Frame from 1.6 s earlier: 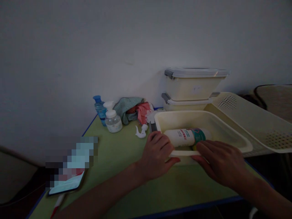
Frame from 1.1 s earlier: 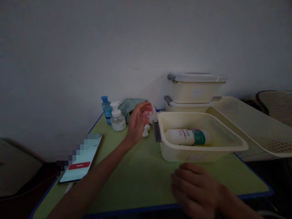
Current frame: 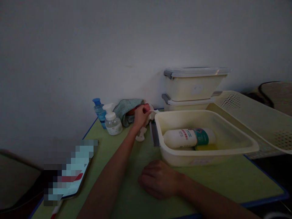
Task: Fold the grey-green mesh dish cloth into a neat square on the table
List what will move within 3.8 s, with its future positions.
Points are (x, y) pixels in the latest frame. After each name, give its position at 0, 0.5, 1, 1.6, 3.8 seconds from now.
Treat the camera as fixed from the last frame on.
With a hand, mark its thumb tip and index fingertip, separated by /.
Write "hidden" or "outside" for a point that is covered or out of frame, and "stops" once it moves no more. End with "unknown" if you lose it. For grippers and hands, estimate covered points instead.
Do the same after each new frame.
grey-green mesh dish cloth: (126, 109) (126, 109) (126, 109) (125, 107) (124, 115)
white disposable glove: (152, 113) (139, 108) (144, 113) (147, 124) (147, 124)
left hand: (151, 110)/(148, 112) (133, 93)/(133, 101) (139, 103)/(137, 108) (138, 111)/(138, 107) (144, 142)/(145, 128)
right hand: (141, 183)/(145, 184) (142, 181)/(145, 182) (142, 182)/(146, 182) (142, 181)/(146, 182) (164, 178)/(166, 184)

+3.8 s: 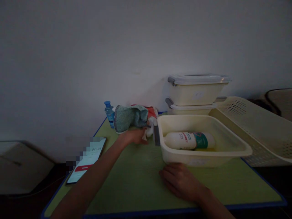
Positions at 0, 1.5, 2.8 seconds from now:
grey-green mesh dish cloth: (130, 117) (124, 120) (133, 114)
white spray nozzle: (146, 134) (102, 90) (175, 117)
left hand: (147, 142)/(148, 129) (101, 71)/(107, 78) (166, 120)/(169, 118)
right hand: (163, 174)/(165, 180) (130, 117)/(131, 113) (206, 117)/(208, 122)

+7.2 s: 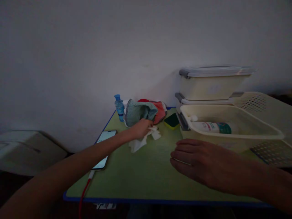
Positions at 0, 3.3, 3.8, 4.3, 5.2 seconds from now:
grey-green mesh dish cloth: (138, 112) (170, 139) (154, 135) (156, 142) (150, 138)
white disposable glove: (145, 137) (164, 122) stops
left hand: (149, 130)/(153, 128) (167, 141)/(163, 124) (146, 130)/(149, 127) (157, 132)/(150, 136) (138, 127)/(143, 124)

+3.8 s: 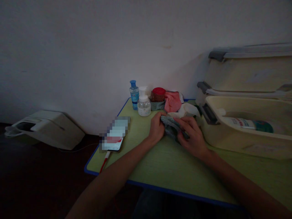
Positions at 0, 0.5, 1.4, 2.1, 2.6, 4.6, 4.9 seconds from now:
grey-green mesh dish cloth: (171, 127) (173, 134) (165, 130) (162, 124) (174, 114) (169, 155) (169, 153)
left hand: (162, 121)/(167, 118) (175, 123)/(167, 127) (153, 116)/(159, 115) (152, 105)/(154, 108) (143, 86)/(139, 90) unknown
right hand: (180, 128)/(172, 118) (178, 125)/(174, 125) (174, 145)/(166, 142) (187, 134)/(180, 133) (222, 103)/(227, 108) (158, 128)/(153, 114) (153, 131)/(153, 121)

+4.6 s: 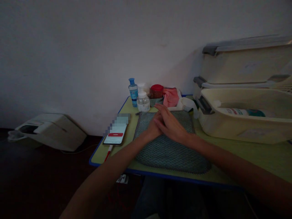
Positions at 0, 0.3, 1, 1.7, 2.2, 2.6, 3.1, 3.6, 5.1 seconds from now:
grey-green mesh dish cloth: (169, 145) (170, 146) (170, 145) (170, 142) (170, 142) (170, 143) (168, 142) (166, 136) (167, 141)
white disposable glove: (185, 105) (185, 105) (185, 105) (186, 91) (179, 102) stops
right hand: (157, 121)/(152, 108) (153, 125)/(153, 116) (165, 120)/(167, 112) (165, 99)/(167, 96) (162, 112)/(159, 105) (159, 123)/(162, 115) (168, 123)/(171, 115) (168, 150)/(160, 135) (189, 170)/(183, 165)

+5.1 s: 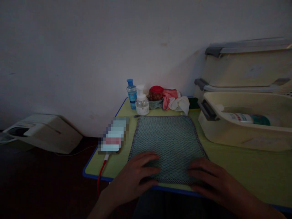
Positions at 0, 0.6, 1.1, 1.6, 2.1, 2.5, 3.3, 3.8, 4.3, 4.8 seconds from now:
grey-green mesh dish cloth: (168, 148) (168, 147) (169, 148) (170, 153) (174, 157) (174, 156) (172, 148) (169, 141) stops
left hand: (155, 182)/(161, 171) (157, 183)/(161, 169) (156, 181)/(161, 167) (158, 206)/(161, 177) (151, 183)/(160, 185) (152, 176)/(158, 179) (147, 141)/(149, 142) (148, 125)/(147, 127) stops
right hand: (193, 182)/(186, 175) (213, 178)/(194, 174) (209, 172)/(190, 168) (202, 195)/(191, 174) (214, 196)/(197, 186) (214, 195)/(204, 193) (206, 145)/(201, 148) (193, 128)/(188, 128) (193, 126)/(189, 126) (190, 126)/(186, 128)

